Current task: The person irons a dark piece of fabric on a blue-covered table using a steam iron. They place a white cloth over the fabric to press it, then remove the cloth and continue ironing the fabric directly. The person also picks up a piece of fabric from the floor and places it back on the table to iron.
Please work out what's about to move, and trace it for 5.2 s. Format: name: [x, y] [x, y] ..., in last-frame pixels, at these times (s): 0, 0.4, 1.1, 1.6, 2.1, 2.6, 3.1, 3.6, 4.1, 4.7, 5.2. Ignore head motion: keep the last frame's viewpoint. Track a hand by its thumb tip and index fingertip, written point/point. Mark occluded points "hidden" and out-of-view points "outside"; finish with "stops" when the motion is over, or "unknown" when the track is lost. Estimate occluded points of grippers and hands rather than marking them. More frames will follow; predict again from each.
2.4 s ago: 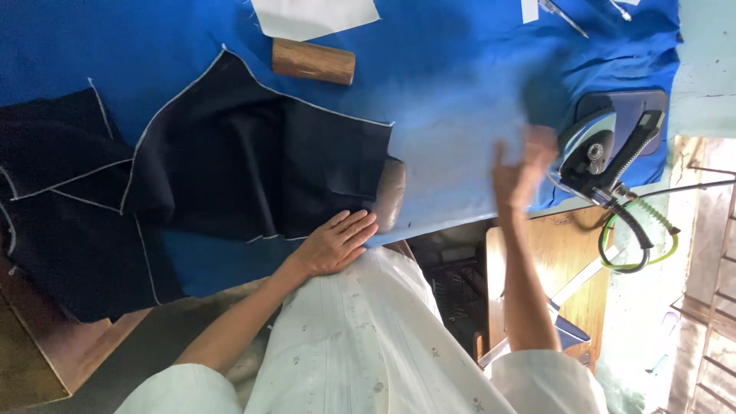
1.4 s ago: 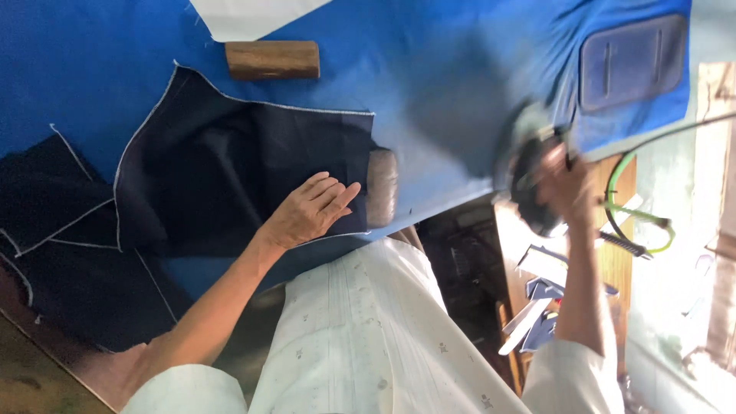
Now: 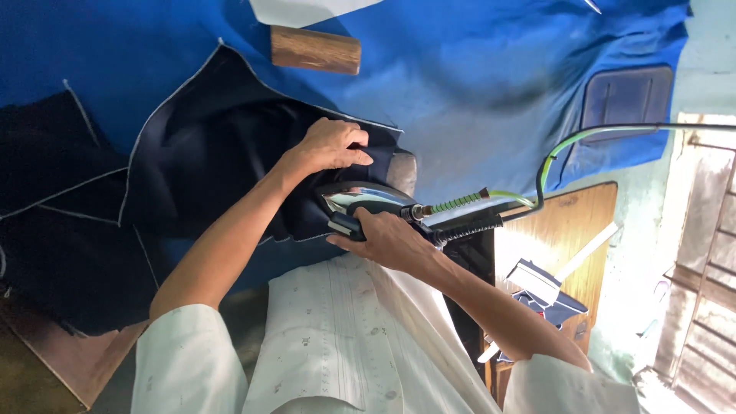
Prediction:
steam iron: [368, 207] [348, 189] [370, 206] [335, 172] [352, 179] [336, 185] [315, 187] [344, 196] [362, 208] [307, 183] [308, 185]
wooden clapper block: [315, 51] [315, 51] [315, 51] [315, 51] [290, 41] [210, 237] [234, 231] [250, 259] [245, 245] [237, 234] [232, 236]
left hand: [372, 161]/[358, 151] [337, 89]/[329, 95] [345, 156]/[333, 156] [342, 82]/[338, 9] [311, 55]/[306, 31] [234, 245]/[178, 220] [256, 237]/[204, 213] [269, 265]/[222, 248] [266, 254]/[220, 230] [255, 242]/[214, 216] [251, 244]/[209, 219]
right hand: [333, 246]/[357, 232] [312, 227]/[352, 221] [335, 240]/[366, 229] [299, 202]/[339, 201] [314, 215]/[348, 205] [309, 214]/[346, 204] [272, 190]/[314, 186] [317, 227]/[352, 205] [341, 242]/[374, 225] [267, 188]/[309, 185] [279, 210]/[319, 205]

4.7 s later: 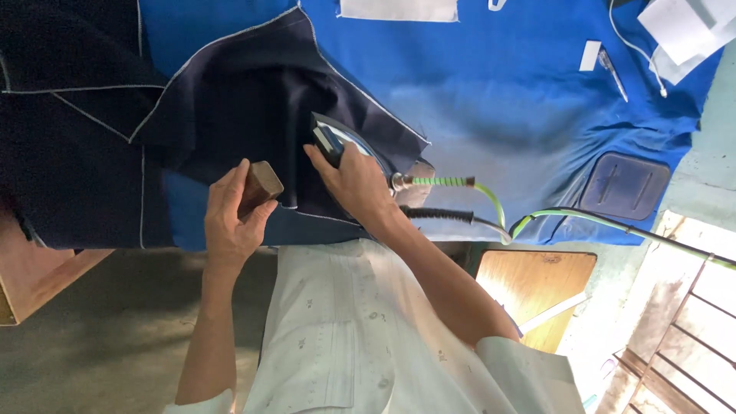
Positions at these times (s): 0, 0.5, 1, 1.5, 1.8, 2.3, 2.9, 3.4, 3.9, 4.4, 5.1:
steam iron: [348, 159] [351, 163] [376, 187] [420, 173] [430, 169] [501, 208] [540, 210] [542, 211] [529, 213] [401, 200] [361, 193]
wooden clapper block: [259, 186] [252, 189] [293, 192] [342, 172] [341, 173] [379, 181] [376, 181] [396, 46] stops
dark navy fabric piece: [282, 115] [282, 115] [282, 115] [282, 115] [282, 115] [282, 115] [282, 115] [282, 115] [283, 128] [286, 144] [284, 151]
left hand: [273, 200]/[245, 161] [266, 202]/[237, 163] [319, 210]/[317, 176] [377, 187]/[386, 167] [372, 194]/[385, 170] [405, 205]/[423, 185] [402, 203]/[423, 186] [411, 98]/[432, 69] [368, 240]/[356, 239] [295, 232]/[299, 233] [324, 241]/[330, 245]
right hand: [306, 152]/[340, 164] [311, 176]/[346, 185] [336, 200]/[369, 202] [412, 139]/[424, 163] [428, 134]/[433, 162] [523, 172]/[510, 198] [575, 181]/[553, 204] [582, 180]/[557, 214] [571, 178]/[551, 199] [378, 224]/[406, 210] [318, 177]/[354, 178]

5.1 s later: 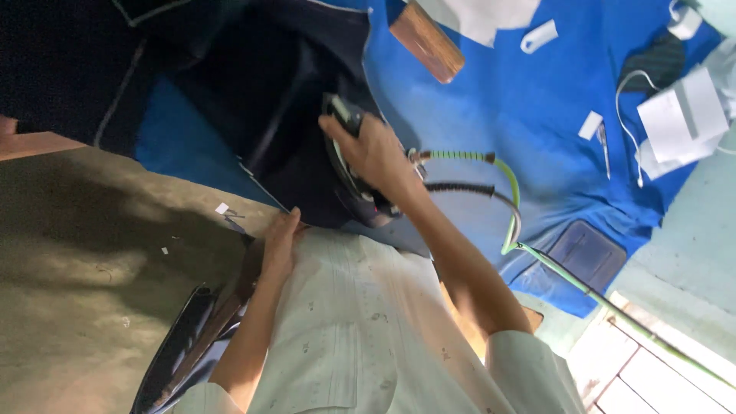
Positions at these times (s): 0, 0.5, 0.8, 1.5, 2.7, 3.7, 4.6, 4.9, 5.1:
steam iron: [359, 155] [366, 172] [366, 174] [407, 200] [380, 163] [520, 249] [395, 146] [370, 191] [384, 169]
dark navy fabric piece: [287, 109] [294, 108] [292, 109] [300, 122] [295, 118] [368, 125] [364, 75] stops
left hand: [298, 206]/[301, 214] [288, 208]/[292, 214] [291, 204]/[294, 215] [295, 226]/[295, 240] [301, 215]/[302, 229] [439, 228]/[449, 213] [308, 129]/[314, 108] [308, 100]/[318, 79] [316, 93]/[329, 73]
right hand: [323, 120]/[356, 141] [331, 167]/[367, 177] [332, 163]/[368, 177] [388, 192]/[414, 212] [350, 150]/[383, 167] [535, 225]/[527, 257] [398, 97]/[400, 140] [348, 176]/[362, 199] [359, 140]/[372, 175]

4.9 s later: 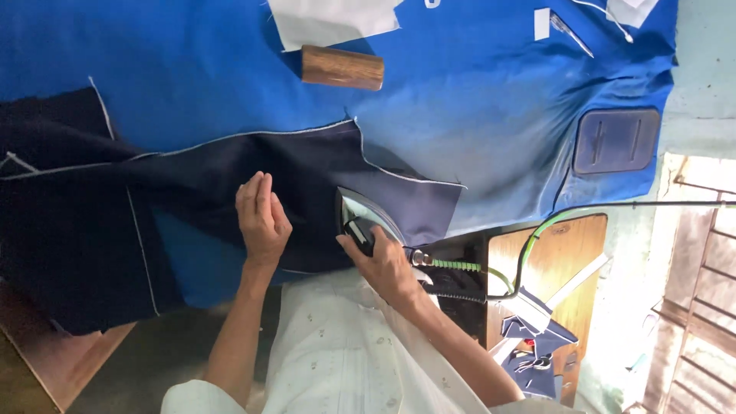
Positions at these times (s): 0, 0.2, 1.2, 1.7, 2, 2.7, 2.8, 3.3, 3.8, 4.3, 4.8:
steam iron: [370, 228] [368, 209] [505, 185] [539, 142] [539, 142] [539, 142] [537, 144] [481, 179] [310, 188] [293, 189] [384, 225]
dark navy fabric piece: [299, 195] [299, 195] [317, 195] [314, 190] [311, 185] [322, 174] [322, 174] [322, 174] [260, 186] [247, 186] [294, 178]
left hand: [273, 195]/[270, 174] [275, 185]/[274, 165] [279, 161]/[254, 127] [260, 157]/[238, 133] [245, 125]/[233, 130] [281, 155]/[267, 132] [289, 189]/[279, 165] [196, 232]/[162, 239] [214, 213]/[221, 231] stops
right hand: [343, 233]/[368, 237] [331, 207]/[362, 221] [511, 149]/[507, 180] [430, 208]/[429, 160] [436, 177]/[437, 158] [531, 120]/[576, 98] [537, 128]/[567, 140] [489, 156]/[497, 179] [266, 171]/[301, 184] [241, 183]/[286, 196] [380, 195]/[390, 222]

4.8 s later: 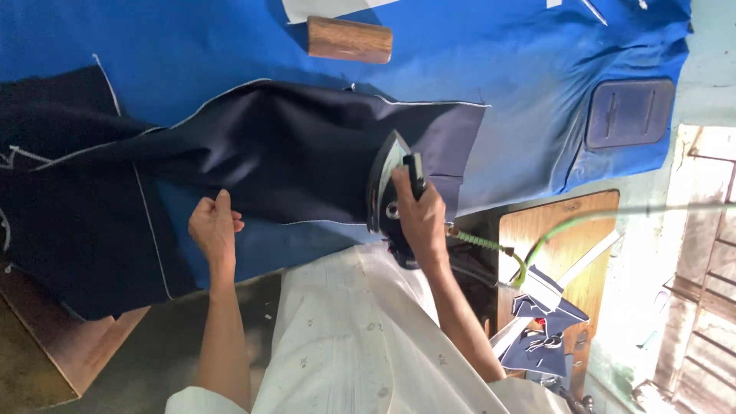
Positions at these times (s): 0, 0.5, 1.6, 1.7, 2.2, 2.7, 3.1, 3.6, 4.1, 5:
steam iron: [397, 201] [389, 208] [438, 246] [466, 247] [459, 197] [374, 175] [362, 191] [391, 217] [422, 214] [402, 195]
dark navy fabric piece: [305, 155] [312, 155] [321, 144] [326, 148] [322, 142] stops
left hand: [223, 197]/[233, 212] [225, 194]/[232, 211] [394, 180]/[391, 156] [434, 182]/[451, 157] [337, 127]/[330, 102] [206, 188]/[190, 186] [218, 197]/[210, 193] [226, 206]/[218, 197] [286, 182]/[285, 170] [292, 215]/[265, 193]
right hand: [393, 167]/[402, 198] [361, 208]/[383, 221] [423, 284]/[440, 263] [445, 271]/[465, 262] [438, 221]/[453, 205] [348, 203]/[380, 199] [340, 227]/[375, 214] [372, 256]/[398, 234] [401, 246]/[418, 225] [386, 225]/[413, 214]

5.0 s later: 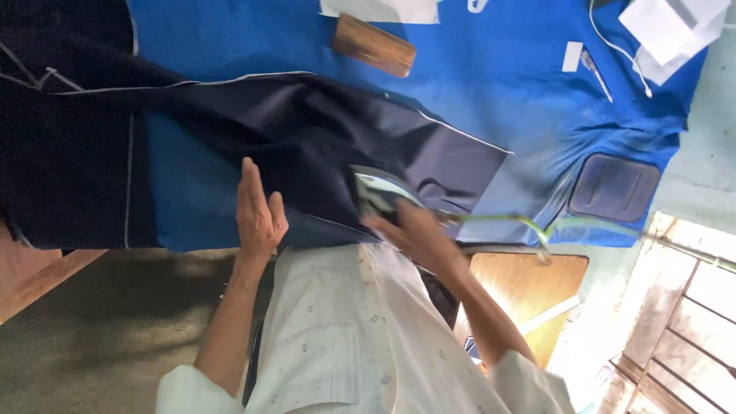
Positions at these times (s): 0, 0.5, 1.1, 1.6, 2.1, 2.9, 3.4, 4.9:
steam iron: [389, 201] [301, 138] [507, 249] [605, 221] [612, 226] stops
dark navy fabric piece: [322, 144] [322, 144] [349, 156] [332, 178] [323, 179] [399, 126] [370, 39] [319, 68]
left hand: [276, 194]/[256, 165] [229, 181]/[210, 164] [243, 171]/[252, 176] [260, 222]/[257, 244] [244, 203]/[240, 230] [277, 112]/[313, 79] [334, 68]/[344, 42] [145, 126]/[158, 110]
right hand: [365, 227]/[394, 225] [256, 127]/[293, 155] [515, 224]/[509, 225] [658, 188]/[626, 211] [444, 225]/[467, 223] [574, 155]/[593, 128] [435, 163]/[444, 153] [428, 65]/[428, 56]

